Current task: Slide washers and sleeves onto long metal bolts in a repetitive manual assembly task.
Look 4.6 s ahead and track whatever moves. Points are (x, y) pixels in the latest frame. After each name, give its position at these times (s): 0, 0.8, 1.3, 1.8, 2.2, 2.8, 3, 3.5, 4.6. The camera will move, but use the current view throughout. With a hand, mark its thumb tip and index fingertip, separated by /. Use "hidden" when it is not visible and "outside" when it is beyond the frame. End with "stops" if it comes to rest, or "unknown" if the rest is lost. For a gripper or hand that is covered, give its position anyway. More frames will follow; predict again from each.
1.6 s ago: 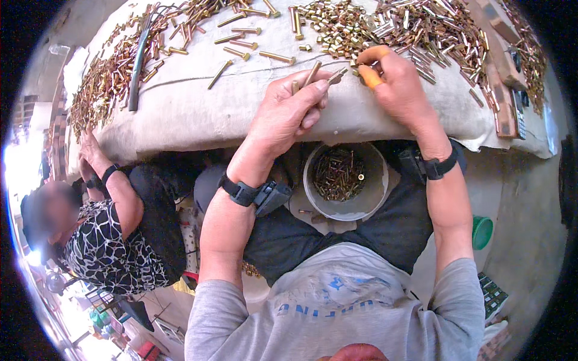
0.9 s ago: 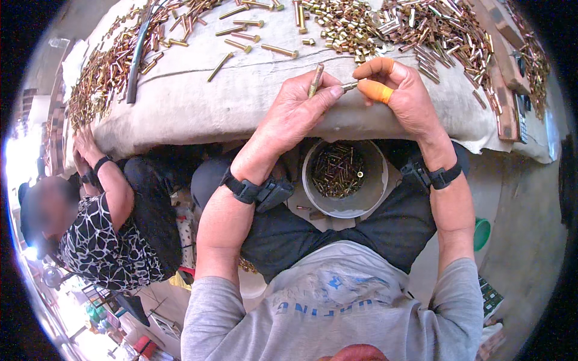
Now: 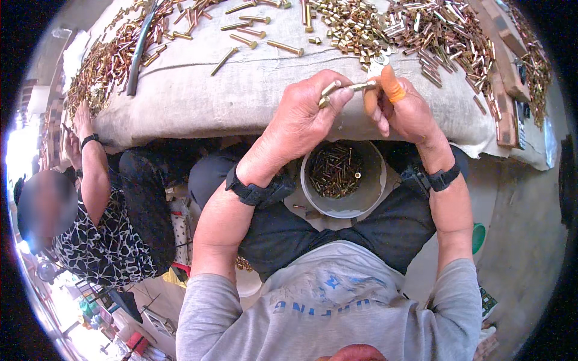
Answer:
bunch of long brass-colored bolts: (336, 89) (331, 88) (337, 94) (317, 79) (326, 83) (332, 92) (332, 94) (330, 93) (345, 110)
small brass cone nut: (371, 85) (356, 84) (356, 88) (356, 89) (357, 89) (358, 90) (359, 93) stops
left hand: (346, 93)/(342, 89) (347, 90)/(342, 86) (344, 92)/(341, 90) (335, 84)/(338, 92) (341, 88)/(339, 93) (343, 96)/(341, 96) (344, 96)/(342, 96) (348, 99)/(346, 96) (347, 104)/(347, 95)
right hand: (377, 76)/(366, 105) (359, 80)/(357, 85) (360, 84)/(354, 84) (382, 77)/(373, 67) (373, 85)/(369, 76) (362, 90)/(357, 85) (364, 90)/(360, 84) (365, 93)/(364, 87) (366, 86)/(365, 96)

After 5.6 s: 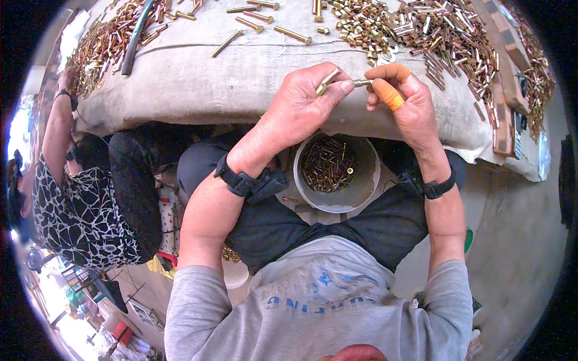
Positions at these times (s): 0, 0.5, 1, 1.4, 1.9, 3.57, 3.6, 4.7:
bunch of long brass-colored bolts: (334, 83) (343, 90) (340, 84) (337, 83) (351, 105) (337, 83) (336, 82) (349, 76)
left hand: (349, 86)/(347, 90) (350, 93)/(347, 89) (352, 89)/(349, 90) (351, 88)/(349, 92) (340, 103)/(352, 89) (351, 87)/(348, 90) (351, 87)/(349, 91) (364, 81)/(364, 84)
right hand: (376, 83)/(368, 76) (372, 80)/(364, 84) (381, 81)/(370, 79) (376, 86)/(369, 79) (376, 82)/(368, 83) (375, 85)/(367, 76) (375, 86)/(368, 76) (468, 177)/(467, 175)

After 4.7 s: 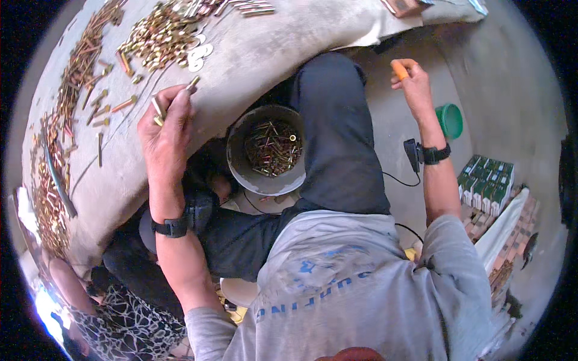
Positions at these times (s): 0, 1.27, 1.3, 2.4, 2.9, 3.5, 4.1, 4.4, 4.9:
bunch of long brass-colored bolts: (167, 103) (226, 54) (223, 57) (222, 29) (200, 32) (225, 25) (262, 17) (267, 19) (180, 78)
green plastic bucket: (449, 121) (449, 121) (449, 121) (446, 118) (444, 119) (428, 118) (377, 117) (375, 116) (386, 121)
left hand: (180, 93)/(188, 91) (239, 51)/(242, 53) (235, 53)/(238, 54) (235, 29)/(226, 25) (213, 48)/(211, 27) (238, 33)/(231, 23) (279, 16)/(278, 18) (289, 18)/(286, 21) (199, 70)/(209, 72)
right hand: (393, 63)/(391, 61) (449, 140)/(451, 139) (447, 139)/(450, 139) (436, 125)/(444, 123) (439, 125)/(444, 124) (418, 122)/(421, 121) (358, 137)/(359, 132) (359, 137)/(357, 128) (386, 81)/(380, 73)

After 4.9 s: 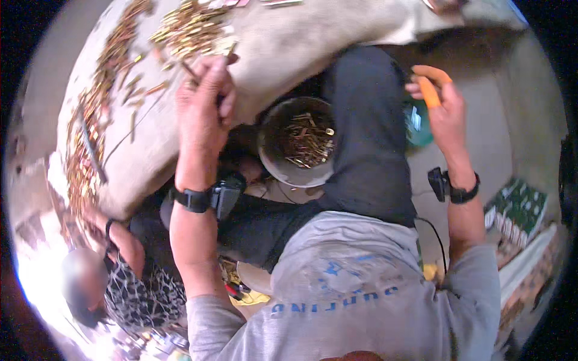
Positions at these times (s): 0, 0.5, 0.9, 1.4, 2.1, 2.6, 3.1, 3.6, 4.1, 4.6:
bunch of long brass-colored bolts: (201, 69) (145, 102) (153, 105) (174, 96) (182, 95) (196, 87) (200, 88) (210, 90) (196, 80) (230, 80)
left hand: (218, 61)/(231, 62) (154, 93)/(165, 91) (163, 95)/(177, 92) (181, 90)/(193, 90) (191, 89)/(199, 89) (206, 83)/(216, 87) (210, 80)/(216, 80) (220, 82)/(224, 82) (201, 80)/(192, 70) (225, 94)/(212, 76)
right hand: (420, 80)/(414, 71) (240, 54)/(242, 43) (221, 46)/(223, 37) (214, 57)/(212, 51) (213, 56)/(210, 48) (221, 64)/(217, 59) (215, 58)/(227, 65) (218, 62)/(230, 66) (219, 36)/(211, 67) (227, 40)/(217, 70)

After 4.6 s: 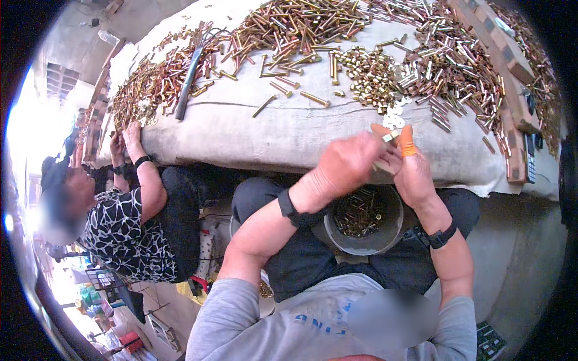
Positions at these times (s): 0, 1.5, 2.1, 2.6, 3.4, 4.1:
bunch of long brass-colored bolts: (385, 149) (377, 159) (376, 166) (357, 135) (353, 132) (350, 130)
metal sleeve: hidden (440, 120) (442, 118) (395, 115) (408, 111) (395, 116)
flat metal washer: hidden hidden hidden (388, 128) (394, 136) (376, 125)
left hand: (371, 153)/(377, 135) (381, 161)/(383, 154) (384, 174)/(379, 174) (369, 136)/(371, 134) (366, 131)/(367, 135) (363, 129)/(368, 137)
right hand: (413, 127)/(376, 130) (438, 122)/(444, 118) (432, 117)/(435, 116) (390, 117)/(397, 108) (399, 118)/(400, 111) (390, 125)/(382, 115)

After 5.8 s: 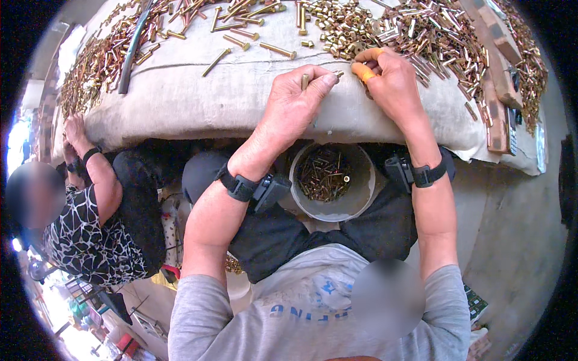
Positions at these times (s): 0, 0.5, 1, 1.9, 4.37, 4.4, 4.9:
bunch of long brass-colored bolts: (315, 80) (325, 89) (327, 94) (354, 92) (340, 106) (336, 102) (346, 119)
metal sleeve: (335, 75) (346, 84) (351, 91) hidden hidden hidden hidden
small brass cone nut: (354, 65) (355, 80) (358, 90) hidden (369, 103) (369, 104) (365, 111)
left hand: (333, 78)/(337, 84) (341, 88)/(339, 93) (346, 96)/(346, 102) (363, 100)/(360, 104) (357, 102)/(354, 111) (355, 100)/(353, 109) (362, 117)/(362, 113)
right hand: (357, 65)/(363, 59) (364, 81)/(355, 71) (361, 93)/(355, 83) (383, 96)/(379, 90) (373, 106)/(368, 105) (370, 113)/(366, 112) (370, 110)/(370, 104)

